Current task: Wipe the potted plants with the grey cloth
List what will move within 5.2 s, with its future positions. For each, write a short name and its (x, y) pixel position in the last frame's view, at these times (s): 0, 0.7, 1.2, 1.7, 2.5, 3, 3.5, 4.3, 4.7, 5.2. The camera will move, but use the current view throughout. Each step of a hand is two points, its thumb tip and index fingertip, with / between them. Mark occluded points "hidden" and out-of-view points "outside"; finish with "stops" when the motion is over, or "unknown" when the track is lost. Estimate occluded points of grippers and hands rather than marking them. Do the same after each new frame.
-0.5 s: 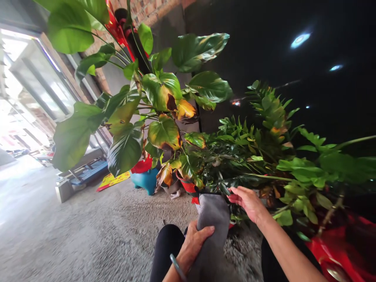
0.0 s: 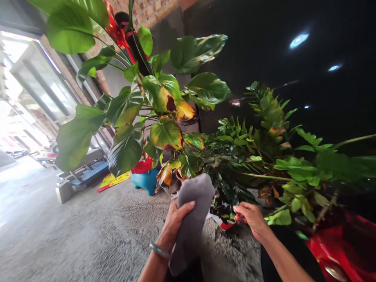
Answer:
grey cloth: (193, 219) (215, 214) (210, 210) (221, 241) (226, 193) (220, 212) (221, 222) (193, 185) (210, 236) (208, 231)
left hand: (197, 202)/(194, 204) (218, 211)/(216, 213) (213, 200)/(210, 200) (220, 227)/(220, 227) (223, 183)/(226, 179) (221, 205)/(224, 204) (224, 216)/(227, 217) (190, 177)/(192, 174) (209, 217)/(206, 219) (210, 212)/(209, 216)
right hand: (233, 206)/(238, 214) (236, 197)/(234, 203) (238, 186)/(241, 196) (236, 204)/(241, 214) (236, 210)/(240, 216) (236, 211)/(240, 216) (234, 210)/(241, 219) (232, 207)/(235, 212) stops

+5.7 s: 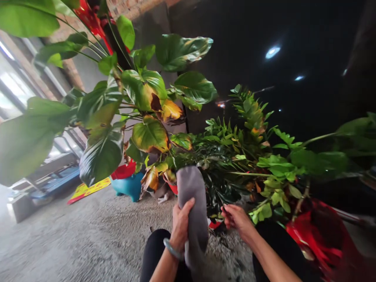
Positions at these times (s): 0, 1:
grey cloth: (194, 211) (179, 197)
left hand: (197, 199)/(194, 202) (176, 188)/(177, 185)
right hand: (219, 205)/(221, 210) (216, 197)/(214, 201)

